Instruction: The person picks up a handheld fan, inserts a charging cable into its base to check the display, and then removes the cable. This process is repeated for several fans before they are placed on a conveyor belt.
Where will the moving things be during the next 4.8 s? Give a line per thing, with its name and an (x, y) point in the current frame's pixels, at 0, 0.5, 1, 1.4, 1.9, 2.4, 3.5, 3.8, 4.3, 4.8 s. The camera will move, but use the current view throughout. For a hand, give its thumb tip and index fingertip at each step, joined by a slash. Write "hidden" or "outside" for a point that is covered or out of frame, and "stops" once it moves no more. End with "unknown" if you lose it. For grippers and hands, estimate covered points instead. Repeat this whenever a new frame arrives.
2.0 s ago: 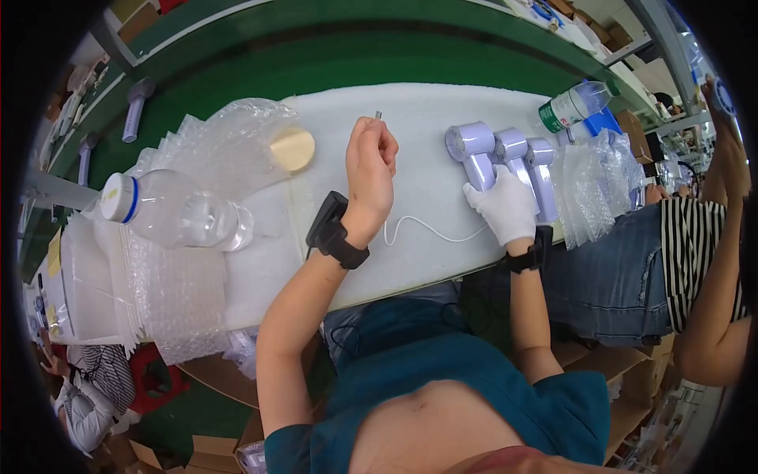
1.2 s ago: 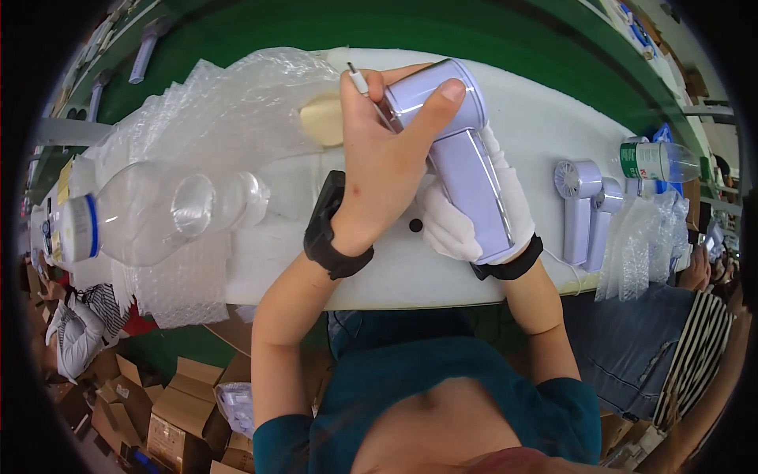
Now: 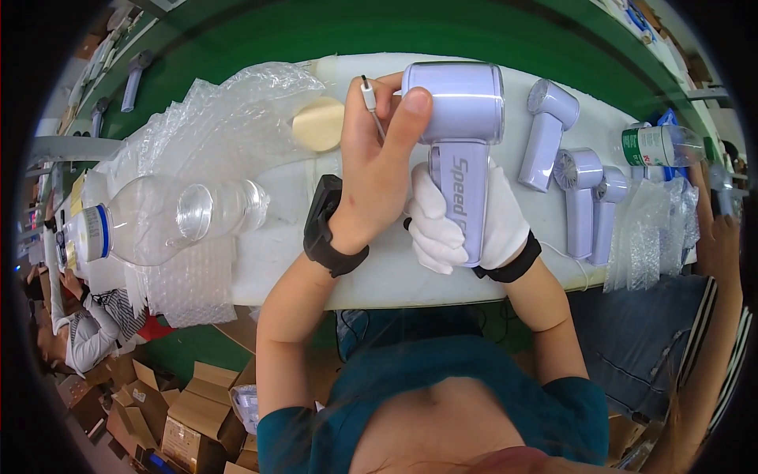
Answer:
white charging cable: (371, 101) (397, 197) (442, 204) (488, 183) (483, 176) (480, 178) (511, 183) (530, 198) (504, 178) (501, 187)
lavender handheld fan: (457, 148) (537, 119) (560, 124) (593, 116) (544, 109) (507, 146) (502, 129) (536, 173) (490, 189) (577, 172)
left hand: (423, 94)/(389, 109) (359, 107)/(370, 130) (412, 108)/(419, 128) (496, 189)/(485, 183) (479, 183)/(474, 174) (472, 188)/(458, 190) (507, 195)/(508, 182) (518, 212)/(512, 198) (506, 189)/(496, 182) (522, 218)/(510, 206)
right hand: (480, 127)/(432, 198) (533, 98)/(471, 128) (523, 101)/(483, 104) (535, 96)/(513, 82) (516, 100)/(497, 87) (515, 112)/(518, 90) (618, 127)/(570, 70) (635, 143)/(579, 112) (579, 121)/(570, 129) (665, 216)/(589, 117)

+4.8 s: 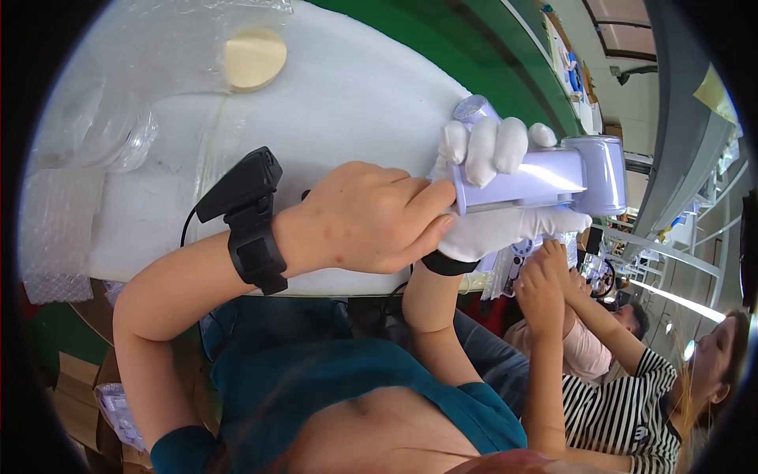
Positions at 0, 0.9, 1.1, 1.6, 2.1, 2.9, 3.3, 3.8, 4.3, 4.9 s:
white charging cable: (425, 179) (415, 194) (404, 194) (396, 235) (372, 186) (443, 215) (407, 220) (409, 132) (400, 168) (492, 267)
lavender handheld fan: (545, 178) (677, 194) (733, 263) hidden outside outside stops
lavender handheld fan: (473, 113) (473, 113) (473, 113) (473, 113) (473, 113) (463, 146) (518, 120) (542, 143) (525, 157) (543, 173)
left hand: (442, 215)/(433, 200) (441, 207)/(440, 196) (429, 208)/(429, 196) (395, 240)/(403, 234) (403, 273)/(411, 263) (427, 226)/(423, 215) (448, 161)/(416, 123) (442, 193)/(424, 136) (418, 196)/(393, 172) (428, 181)/(395, 205)
right hand: (588, 235)/(555, 138) (539, 140)/(526, 108) (547, 147)/(517, 110) (529, 95)/(494, 82) outside (452, 112)/(488, 106) (552, 101)/(536, 68) (554, 162)/(486, 65) (533, 143)/(498, 100) (523, 150)/(511, 131)

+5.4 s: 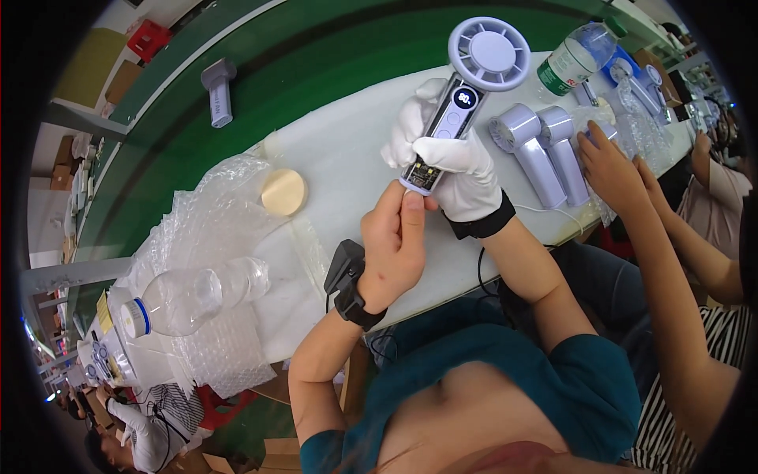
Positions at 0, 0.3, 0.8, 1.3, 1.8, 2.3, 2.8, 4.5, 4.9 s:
white charging cable: (551, 211) (433, 224) (398, 215) (391, 214) (373, 197) (524, 214) hidden (536, 224) (531, 223)
lavender handheld fan: (462, 104) (491, 103) (516, 128) (509, 130) (496, 130) (364, 225) (354, 238) (340, 250) (342, 249)
left hand: (417, 193)/(428, 208) (444, 208)/(443, 197) (421, 210)/(407, 192) (410, 209)/(402, 194) (388, 202)/(354, 170) (369, 221)/(331, 154) (362, 192)/(360, 167) (363, 201)/(357, 171) (363, 203)/(356, 171)
right hand: (425, 136)/(419, 92) (489, 89)/(440, 72) (495, 129)/(486, 186) (485, 144)/(485, 200) (467, 153)/(469, 194) (398, 172)/(364, 162) (394, 239)/(372, 159) (393, 241)/(391, 169) (390, 239)/(381, 205)

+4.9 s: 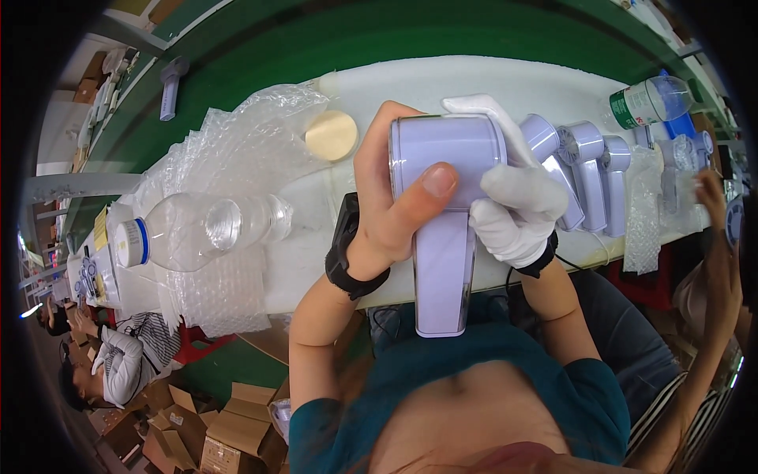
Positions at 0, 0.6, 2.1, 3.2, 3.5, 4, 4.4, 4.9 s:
white charging cable: (599, 242) (605, 253) (532, 239) hidden hidden hidden hidden (502, 252)
lavender handheld fan: (447, 211) (447, 220) (450, 279) (446, 298) (437, 322) (428, 322) (426, 315) (378, 255)
clear bottle with green label: (650, 102) (650, 102) (694, 81) (660, 106) stops
left hand: (446, 167)/(433, 133) (439, 162)/(435, 137) (475, 198)/(464, 153) (492, 209)/(471, 162) (491, 219)/(483, 179) (482, 192)/(484, 187) (483, 196)/(485, 184) (391, 128)/(409, 99)
right hand: (455, 215)/(466, 175) (481, 218)/(549, 91) (708, 96)/(695, 84) (665, 172)/(709, 148) (484, 269)/(523, 164) (479, 251)/(490, 211) (475, 235)/(495, 183) (451, 242)/(415, 244)

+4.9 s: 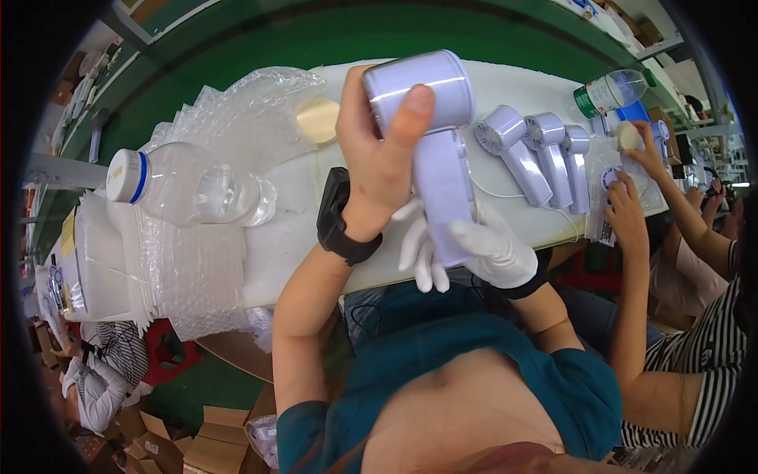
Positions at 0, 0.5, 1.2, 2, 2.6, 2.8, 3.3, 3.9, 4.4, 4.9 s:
white charging cable: (497, 196) (443, 170) (452, 160) (444, 171) (426, 119) (423, 195) (492, 177) (491, 171) (568, 206) (485, 176)
lavender handheld fan: (432, 142) outside (375, 1) stops
lavender handheld fan: (514, 152) (514, 152) (509, 140) (517, 132) (494, 159) (500, 157) (588, 140) (566, 144) (584, 156) (607, 129)
left hand: (409, 84)/(409, 75) (433, 126)/(440, 110) (433, 113)/(438, 102) (424, 96)/(442, 98) (470, 115)/(455, 112) (439, 107)/(439, 128) (496, 176)/(479, 193) (501, 173)/(483, 193) (488, 163)/(477, 182) (501, 171)/(496, 188)
right hand: (451, 191)/(411, 206) outside/(381, 13) (507, 150)/(526, 138) (514, 131)/(488, 127) (515, 148)/(461, 169) (521, 147)/(461, 181) (541, 123)/(536, 122) (532, 126)/(526, 123) (515, 130)/(538, 127) (569, 101)/(559, 100)

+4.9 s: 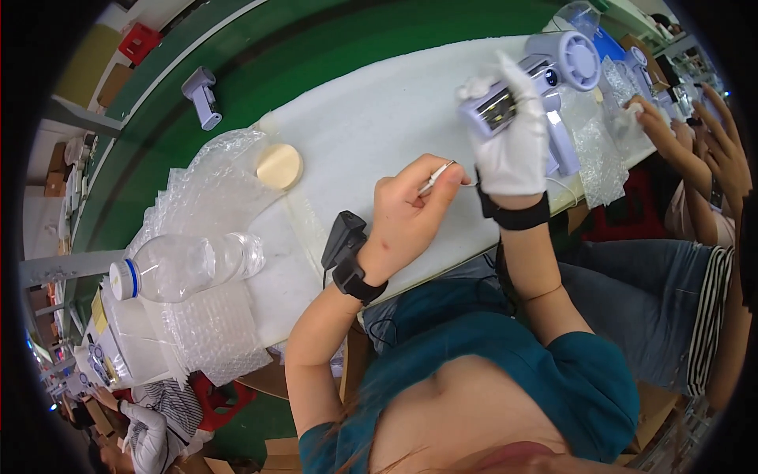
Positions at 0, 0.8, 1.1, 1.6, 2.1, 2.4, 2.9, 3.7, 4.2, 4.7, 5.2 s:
white charging cable: (437, 177) (434, 155) (443, 186) (444, 184) (324, 131) (318, 132) (316, 127) (307, 124) (313, 119) (366, 132) (458, 175)
lavender handheld fan: (533, 83) (291, 36) (238, 77) stops
lavender handheld fan: (505, 124) (505, 124) (505, 124) (489, 119) (367, 186) (366, 188) (359, 193) (342, 208) (348, 200) (415, 128) (471, 116)
left hand: (450, 167)/(456, 183) (419, 155)/(435, 164) (412, 147)/(428, 159) (406, 142)/(412, 147) (356, 115)/(345, 126) (338, 110)/(343, 124) (331, 104)/(351, 114) (313, 122)/(338, 129) (305, 123)/(331, 111) (371, 135)/(385, 135) (460, 183)/(444, 185)
right hand: (503, 61)/(495, 64) (304, 27)/(311, 22) (417, 30)/(412, 20) (488, 141)/(515, 129) (404, 196)/(401, 190) (442, 154)/(391, 222) (418, 162)/(392, 191) (407, 170)/(360, 239) (414, 168)/(370, 226) (452, 111)/(426, 110) (481, 102)/(469, 100)

